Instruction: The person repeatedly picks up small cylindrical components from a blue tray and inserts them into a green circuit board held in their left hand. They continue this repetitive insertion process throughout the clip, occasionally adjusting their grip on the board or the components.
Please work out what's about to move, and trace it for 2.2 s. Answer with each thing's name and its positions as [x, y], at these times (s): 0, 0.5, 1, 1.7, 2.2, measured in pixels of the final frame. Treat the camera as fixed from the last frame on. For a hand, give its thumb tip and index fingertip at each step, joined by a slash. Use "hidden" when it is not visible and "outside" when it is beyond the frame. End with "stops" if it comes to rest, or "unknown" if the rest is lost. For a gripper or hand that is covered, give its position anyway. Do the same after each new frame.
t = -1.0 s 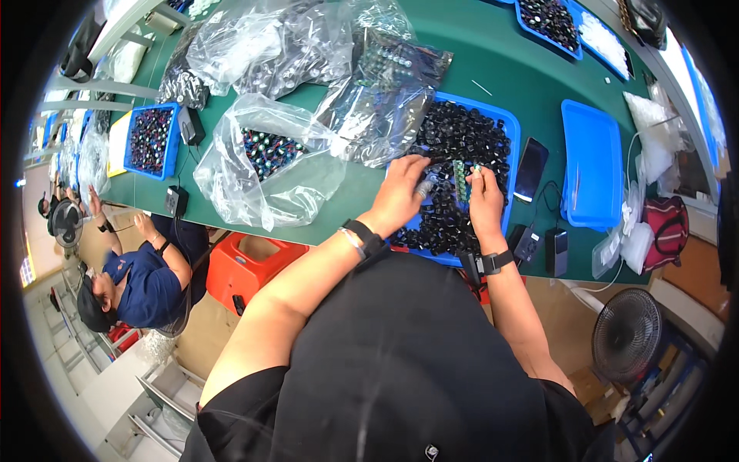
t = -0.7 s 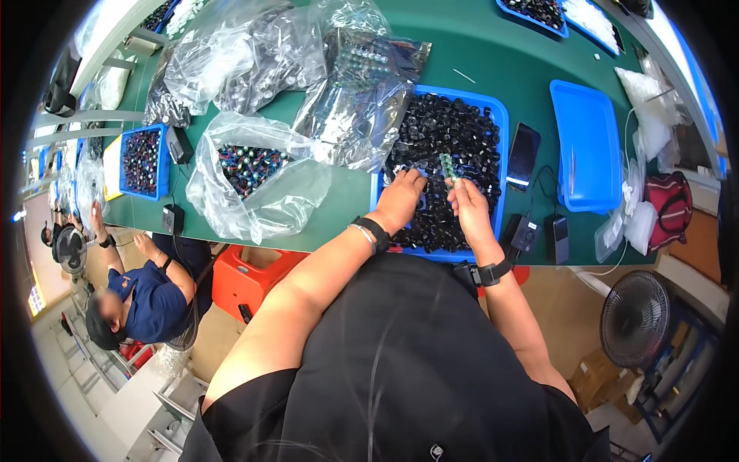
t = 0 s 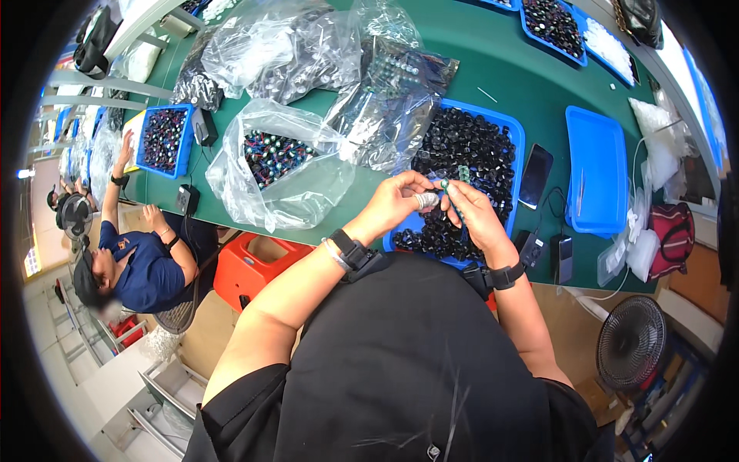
green circuit board strip: [451, 200] [432, 203] [429, 202] [433, 201] [454, 208]
small black cylindrical component: [436, 185] [423, 196] [420, 196] hidden hidden
left hand: [430, 199]/[430, 190] [422, 208]/[426, 188] [420, 205]/[422, 186] [350, 170]/[349, 165] [250, 153]/[234, 151]
right hand: [451, 189]/[438, 188] [439, 204]/[434, 203] [432, 204]/[428, 209] [433, 204]/[430, 205] [452, 206]/[450, 204]

